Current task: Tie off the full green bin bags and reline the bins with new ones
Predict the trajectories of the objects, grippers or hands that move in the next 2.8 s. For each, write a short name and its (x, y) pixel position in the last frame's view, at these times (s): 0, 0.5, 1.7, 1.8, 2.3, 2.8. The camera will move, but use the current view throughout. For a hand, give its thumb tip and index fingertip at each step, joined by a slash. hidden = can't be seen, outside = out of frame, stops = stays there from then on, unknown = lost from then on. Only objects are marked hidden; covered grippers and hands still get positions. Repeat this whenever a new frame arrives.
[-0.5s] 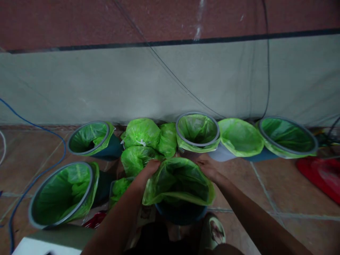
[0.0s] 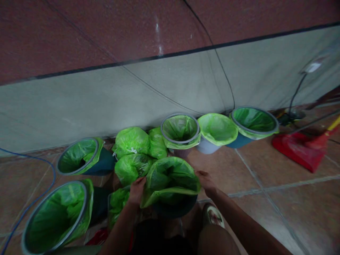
green plastic bin liner: (171, 182) (171, 183) (173, 181) (173, 182) (174, 183) (176, 188)
left hand: (146, 177)/(148, 179) (142, 182)/(143, 181) (160, 160)/(160, 161) (161, 162)/(161, 161) (158, 173)/(148, 161) (159, 156)/(159, 159)
right hand: (193, 171)/(192, 177) (198, 169)/(197, 175) (180, 161)/(179, 159) (180, 163)/(180, 161) (188, 167)/(188, 165) (174, 157)/(174, 158)

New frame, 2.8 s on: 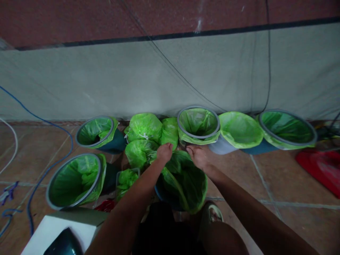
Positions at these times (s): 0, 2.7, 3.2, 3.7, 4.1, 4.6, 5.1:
green plastic bin liner: (184, 180) (189, 183) (188, 182) (187, 186) (188, 187) (189, 189) (187, 177)
dark blue round bin: (180, 187) (189, 187) (188, 186) (187, 191) (188, 192) (189, 192) (187, 182)
left hand: (172, 145)/(171, 149) (180, 156)/(178, 153) (175, 163)/(171, 145) (166, 164)/(158, 155) (183, 151)/(183, 155) (176, 161)/(180, 155) (176, 151)/(172, 143)
right hand: (188, 149)/(186, 151) (187, 151)/(186, 153) (194, 156)/(192, 151) (204, 176)/(213, 167) (193, 153)/(190, 154) (194, 161)/(191, 157) (209, 167)/(214, 162)

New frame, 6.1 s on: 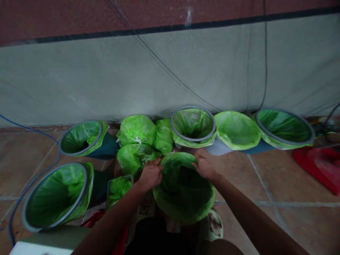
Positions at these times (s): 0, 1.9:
left hand: (161, 172)/(163, 172) (173, 161)/(175, 157)

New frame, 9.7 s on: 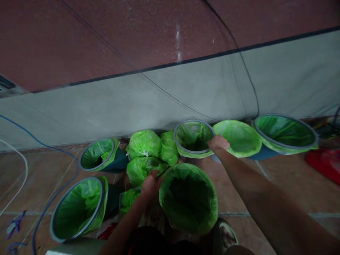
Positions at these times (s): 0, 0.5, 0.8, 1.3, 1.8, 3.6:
grey plastic bin rim ring: (195, 137) (194, 152) (194, 164) (192, 192) (190, 196) (183, 195)
left hand: (160, 178)/(160, 172) (162, 176)/(161, 170) (159, 178)/(158, 172) (157, 175)/(164, 175) (163, 190)/(164, 185) (160, 183)/(157, 179)

